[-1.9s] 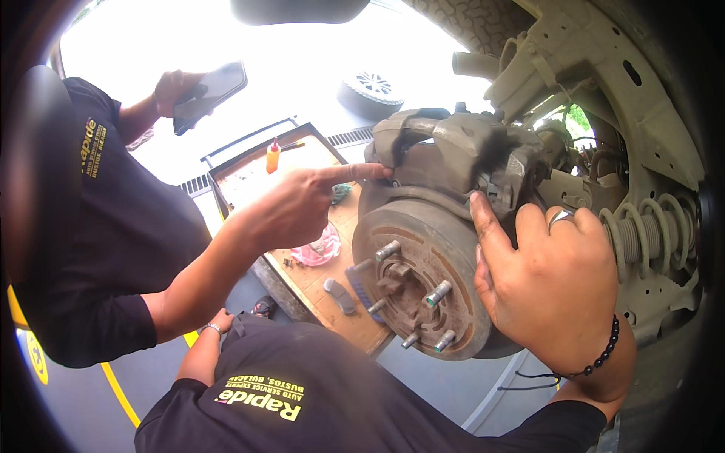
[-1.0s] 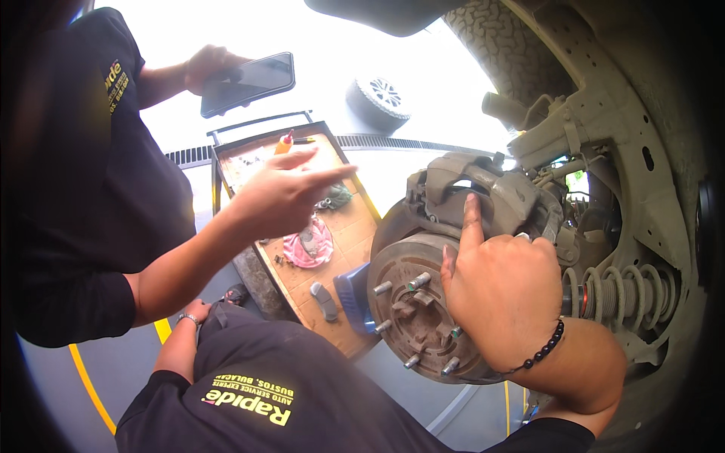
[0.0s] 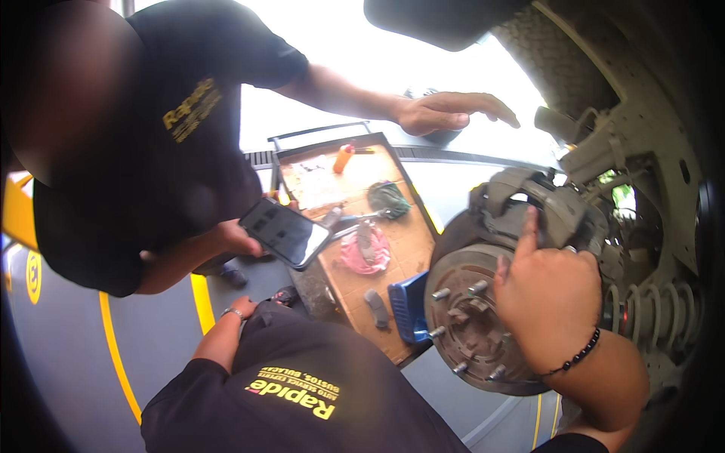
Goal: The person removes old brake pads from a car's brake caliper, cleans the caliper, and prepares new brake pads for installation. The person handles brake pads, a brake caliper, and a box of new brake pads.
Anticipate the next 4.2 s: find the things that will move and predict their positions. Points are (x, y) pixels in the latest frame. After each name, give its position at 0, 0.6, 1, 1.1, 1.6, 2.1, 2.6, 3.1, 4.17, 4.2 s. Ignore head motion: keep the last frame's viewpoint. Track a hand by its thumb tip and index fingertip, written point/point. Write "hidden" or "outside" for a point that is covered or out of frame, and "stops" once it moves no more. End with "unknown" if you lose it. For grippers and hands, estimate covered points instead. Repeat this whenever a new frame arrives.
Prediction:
new gray brake pad: (377, 309) (377, 309) (377, 309) (377, 309) (377, 309) (377, 309) (377, 309) (377, 309) (360, 337) (360, 340)
right hand: (512, 265)/(537, 215) (505, 259)/(530, 213) (501, 272)/(535, 216) (497, 272)/(534, 213) (499, 266)/(531, 207) (496, 259)/(535, 201) outside (382, 395)/(372, 403) (398, 340)/(375, 337) (398, 341)/(373, 340)

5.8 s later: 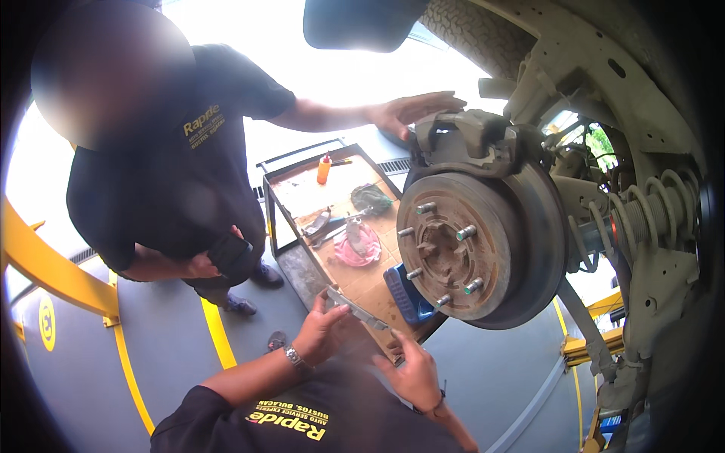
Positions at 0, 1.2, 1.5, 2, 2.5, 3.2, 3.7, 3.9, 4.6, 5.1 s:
brake caliper: (459, 130) (459, 130) (459, 130) (459, 130) (459, 130) (459, 130) (471, 149) (467, 150) (471, 157) (463, 153)
new gray brake pad: (357, 311) (371, 286) stops
left hand: (346, 307)/(337, 288) (376, 286)/(367, 262) (375, 292)/(386, 281) (376, 294)/(384, 285) (344, 326)/(338, 318) (415, 111)/(434, 115) (457, 135)/(469, 148) (462, 125)/(479, 142) (459, 134)/(477, 146) (457, 131)/(474, 144)
right hand: (382, 356)/(394, 327) (537, 429)/(516, 389) (488, 419)/(467, 396) (502, 404)/(482, 387) (509, 402)/(477, 389) (562, 124)/(537, 123) (469, 104)/(482, 123) (464, 120)/(479, 127) (467, 122)/(481, 128) (458, 160)/(480, 136)

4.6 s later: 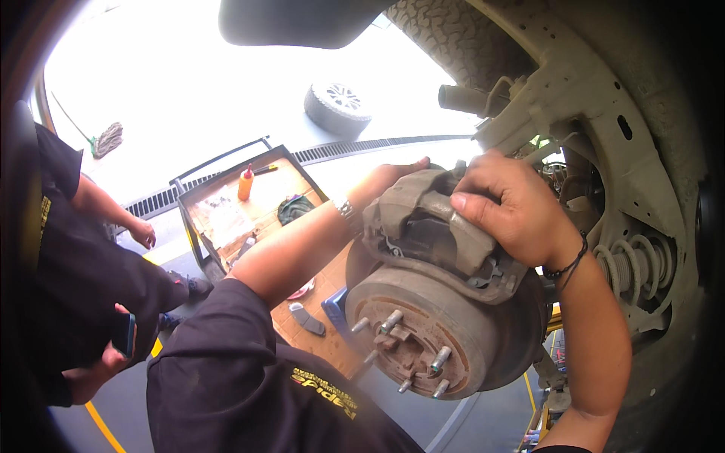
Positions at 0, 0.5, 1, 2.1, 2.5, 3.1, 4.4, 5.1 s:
brake caliper: (436, 213) (429, 213) (433, 216) (436, 169) (440, 163) (440, 155) (485, 144) (433, 215)
new gray brake pad: (431, 241) (431, 241) (431, 241) (431, 241) (431, 241) (431, 241) (437, 257) (256, 357)
left hand: (416, 161)/(435, 176) (416, 165)/(434, 180) (425, 160)/(431, 176) (396, 211)/(398, 167) (408, 186)/(408, 166) (395, 178)/(403, 158) (369, 235)/(366, 191) (237, 353)/(258, 346)
right hand: (456, 204)/(466, 200) (434, 255)/(463, 211) (440, 233)/(463, 219) (452, 194)/(476, 183) (453, 190)/(476, 181) (448, 182)/(474, 176) (498, 146)/(507, 152) (436, 196)/(460, 192)

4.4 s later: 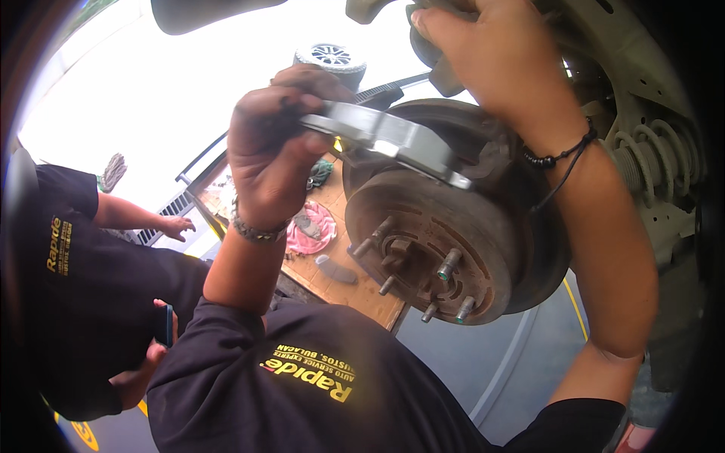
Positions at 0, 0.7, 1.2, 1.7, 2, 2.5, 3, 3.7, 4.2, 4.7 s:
brake caliper: (425, 23) (397, 111) (366, 130) (368, 165) stops
new gray brake pad: (387, 142) (288, 316) (276, 375) (230, 400) (228, 402) (245, 407) (260, 376) (284, 360) (279, 359) (276, 354)
pink rag: (309, 229) (309, 229) (309, 229) (309, 229) (309, 229) (325, 212) (326, 261) (295, 337) (295, 320) (293, 326)
left hand: (317, 143)/(295, 100) (269, 317)/(288, 306) (251, 370)/(279, 358) (232, 403)/(227, 386) (230, 403)/(230, 378) (210, 418)/(253, 366) (237, 372)/(269, 352) (259, 361)/(294, 345) (255, 352)/(289, 347) (254, 346)/(287, 332)
right hand: (435, 18)/(459, 28) (385, 87)/(420, 81) (368, 117)/(387, 72) (315, 287)/(315, 282) (337, 222)/(341, 223) (349, 199)/(352, 201) (352, 242)/(352, 240) (300, 371)/(290, 350) (304, 372)/(293, 359) (306, 390)/(295, 379)

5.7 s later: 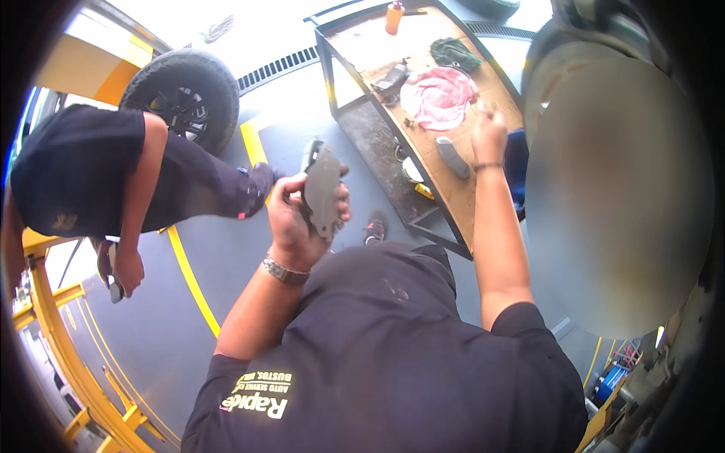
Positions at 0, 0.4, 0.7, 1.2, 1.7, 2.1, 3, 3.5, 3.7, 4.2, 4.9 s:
new gray brake pad: (452, 157) (452, 157) (452, 157) (452, 157) (452, 157) (452, 157) (452, 157) (452, 157) (455, 165) (467, 155) (334, 149)
new gray brake pad: (322, 190) (391, 149) (380, 107) (357, 81) (367, 97) (400, 92) (350, 136) (275, 241) (262, 275) (291, 312) (353, 263)
left hand: (299, 179)/(344, 169) (356, 149)/(404, 147) (347, 91)/(403, 96) (357, 65)/(379, 78) (361, 58)/(391, 85) (393, 53)/(421, 82) (378, 117)/(379, 138) (414, 153)/(438, 159) (439, 157)/(459, 155) (455, 154)/(475, 148) (319, 117)/(373, 175)
right hand: (481, 101)/(492, 103) (378, 187)/(414, 136) (362, 142)/(388, 101) (338, 110)/(368, 97) (376, 122)/(356, 124) (398, 134)/(385, 134) (324, 163)/(334, 141) (269, 266)/(293, 244) (252, 293)/(275, 277) (281, 331)/(304, 319) (372, 297)/(381, 246)

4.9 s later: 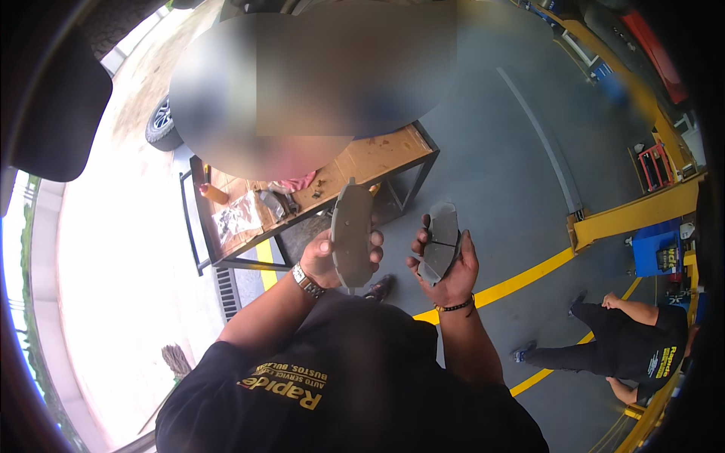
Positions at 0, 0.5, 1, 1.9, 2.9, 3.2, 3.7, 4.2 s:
new gray brake pad: (352, 236) (343, 295) (421, 348) (401, 296) (382, 282) (376, 283) (370, 285) (377, 290)
new gray brake pad: (439, 243) (381, 303) (445, 346) (421, 308) (401, 292) (396, 295) (389, 295) (396, 296)
pink rag: (294, 178) (294, 178) (294, 178) (294, 178) (248, 141) (247, 152) stops
worn brake pad: (273, 204) (273, 204) (273, 204) (273, 204) (273, 204) (273, 204) (279, 208) (298, 163)
left hand: (320, 248)/(372, 215) (353, 320)/(335, 282) (409, 355)/(403, 331) (210, 50)/(197, 29) (233, 128)/(229, 119) (252, 166)/(252, 156) (274, 213)/(287, 200) (294, 166)/(294, 154)
right hand: (468, 231)/(428, 218) (406, 295)/(376, 281) (459, 334)/(444, 325) (395, 292)/(421, 279) (379, 288)/(410, 269) (363, 292)/(400, 271) (356, 291)/(395, 269) (372, 297)/(405, 272)

